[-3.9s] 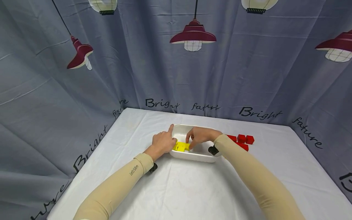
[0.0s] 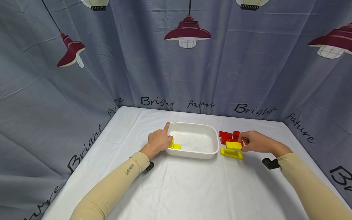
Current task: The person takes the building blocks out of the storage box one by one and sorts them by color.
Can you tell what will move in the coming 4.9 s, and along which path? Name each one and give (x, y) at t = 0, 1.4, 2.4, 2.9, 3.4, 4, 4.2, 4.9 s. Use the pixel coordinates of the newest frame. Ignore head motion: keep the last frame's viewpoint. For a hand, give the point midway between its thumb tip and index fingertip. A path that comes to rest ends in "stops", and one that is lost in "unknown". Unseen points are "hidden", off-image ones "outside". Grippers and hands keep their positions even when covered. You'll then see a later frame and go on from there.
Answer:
yellow rectangular block: (234, 145) (252, 157) (251, 157) (250, 157) (249, 156) (251, 158) stops
right hand: (244, 148) (261, 160) (255, 159) (245, 158) (244, 157) (239, 152) (236, 150) (220, 144)

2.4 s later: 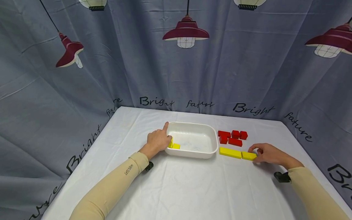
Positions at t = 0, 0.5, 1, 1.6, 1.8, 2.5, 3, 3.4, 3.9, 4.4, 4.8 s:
right hand: (254, 158) (244, 157) (243, 156) (238, 151) (235, 149) (219, 143) (206, 138) (199, 136) (193, 137) (188, 139) (186, 143)

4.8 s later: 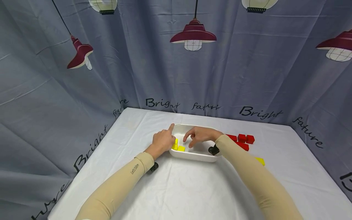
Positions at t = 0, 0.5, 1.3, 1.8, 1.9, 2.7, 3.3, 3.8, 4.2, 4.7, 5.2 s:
yellow cube: (181, 149) (181, 149) (182, 149) (182, 149) (182, 149) (191, 146) (201, 145) (211, 145) (220, 150) (229, 153) (232, 159)
right hand: (191, 145) (188, 148) (186, 149) (186, 150) (187, 150) (196, 145) (206, 144) (216, 146) (226, 151) (236, 154) (239, 160)

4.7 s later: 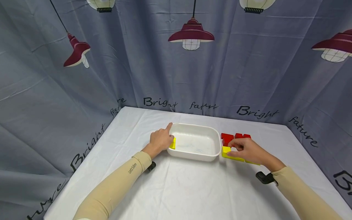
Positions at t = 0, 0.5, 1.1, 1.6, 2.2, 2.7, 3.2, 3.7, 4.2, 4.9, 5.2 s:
yellow cube: (227, 152) (229, 158) (228, 161) stops
right hand: (233, 153) (236, 159) (233, 161) (235, 161) (235, 158) (230, 154) (220, 149) (210, 143) (200, 139) (189, 139) (186, 140)

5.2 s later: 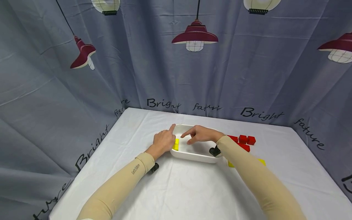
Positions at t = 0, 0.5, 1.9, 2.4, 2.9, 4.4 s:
yellow cube: (177, 142) (177, 142) (184, 143) (187, 143) (190, 143) (206, 142)
yellow cube: (176, 147) (176, 147) (181, 148) stops
right hand: (189, 141) (184, 141) (188, 145) (192, 144) (195, 144) (211, 142)

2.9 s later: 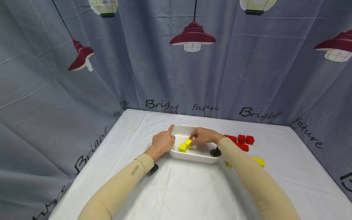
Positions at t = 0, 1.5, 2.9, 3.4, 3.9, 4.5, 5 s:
yellow cube: (189, 144) (205, 142) (232, 149) (240, 155) (243, 160) (244, 163) (244, 164)
right hand: (194, 144) (210, 142) (238, 150) (245, 156) (249, 160) (248, 163) (248, 166)

